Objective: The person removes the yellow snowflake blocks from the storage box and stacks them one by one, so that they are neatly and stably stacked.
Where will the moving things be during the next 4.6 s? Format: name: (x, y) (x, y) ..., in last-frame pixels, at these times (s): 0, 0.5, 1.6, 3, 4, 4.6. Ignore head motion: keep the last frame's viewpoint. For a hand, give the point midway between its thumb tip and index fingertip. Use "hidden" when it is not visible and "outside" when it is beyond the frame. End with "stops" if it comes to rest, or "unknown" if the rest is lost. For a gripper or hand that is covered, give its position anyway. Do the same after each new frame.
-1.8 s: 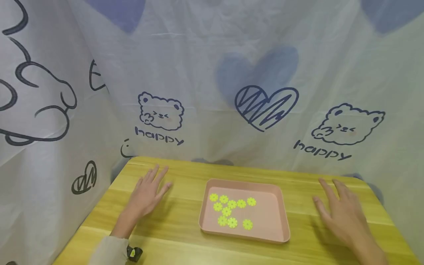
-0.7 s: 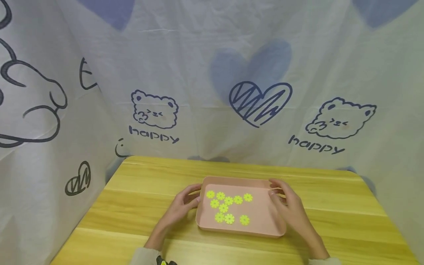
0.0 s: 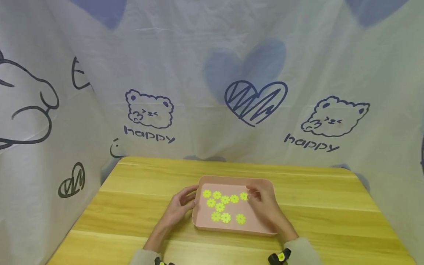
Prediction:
yellow snowflake block: (244, 196) (243, 196) (256, 195) (287, 194) (287, 198) (287, 198)
right hand: (245, 188) (240, 192) (253, 190) (281, 191) (281, 195) (282, 195)

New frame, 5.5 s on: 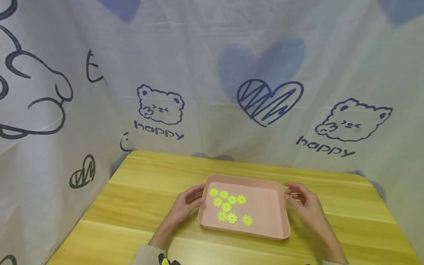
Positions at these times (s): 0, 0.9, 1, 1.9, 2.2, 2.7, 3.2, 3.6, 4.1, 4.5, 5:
yellow snowflake block: (247, 220) (247, 220) (247, 220) (249, 218) (251, 213) (254, 207) (261, 202) (267, 199) (278, 197) (289, 194) (299, 194)
right hand: (279, 186) (251, 203) (249, 205) (244, 213) (247, 207) (250, 201) (255, 199) (262, 196) (273, 193) (283, 191) (292, 191)

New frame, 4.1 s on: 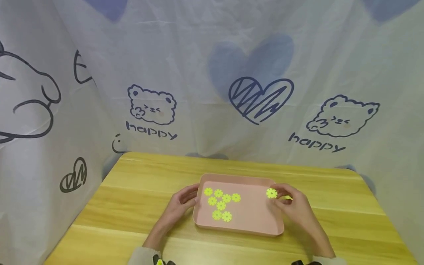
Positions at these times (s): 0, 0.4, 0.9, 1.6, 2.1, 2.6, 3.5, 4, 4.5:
yellow snowflake block: (272, 194) (283, 191) (292, 191) (294, 195) (291, 196) stops
right hand: (266, 191) (276, 188) (285, 187) (288, 192) (286, 193) (284, 193) (284, 194) (285, 194) (285, 185)

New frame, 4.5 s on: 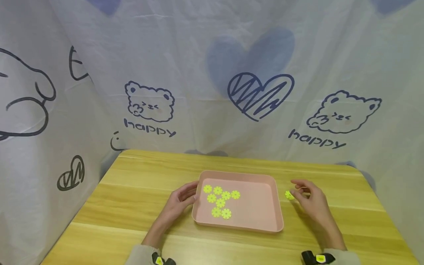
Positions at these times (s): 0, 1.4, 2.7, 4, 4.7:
yellow snowflake block: (235, 194) (235, 194) (236, 195) (251, 193) (268, 191)
right hand: (285, 183) (246, 188) (234, 192) (249, 188) (262, 188)

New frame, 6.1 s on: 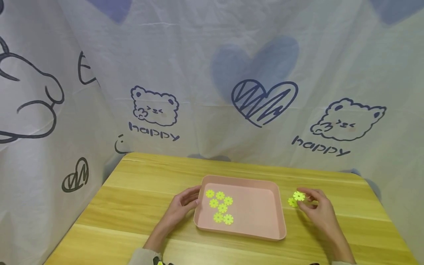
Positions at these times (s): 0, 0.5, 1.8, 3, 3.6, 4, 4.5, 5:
yellow snowflake block: (299, 196) (299, 199) (294, 202) stops
right hand: (291, 192) (291, 196) (287, 197) (287, 198) (289, 190) (285, 187) (269, 191) (247, 200)

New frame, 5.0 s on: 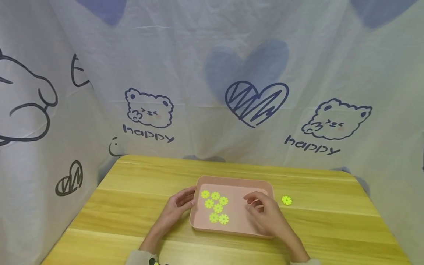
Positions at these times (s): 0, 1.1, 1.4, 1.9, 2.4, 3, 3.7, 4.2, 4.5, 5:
yellow snowflake block: (224, 219) (223, 219) (225, 216) (237, 205) (243, 202) (253, 200) (269, 194) (283, 192) (288, 192) (294, 193)
right hand: (242, 199) (221, 215) (224, 210) (233, 200) (240, 197) (249, 195) (263, 190) (275, 188) (280, 188) (286, 189)

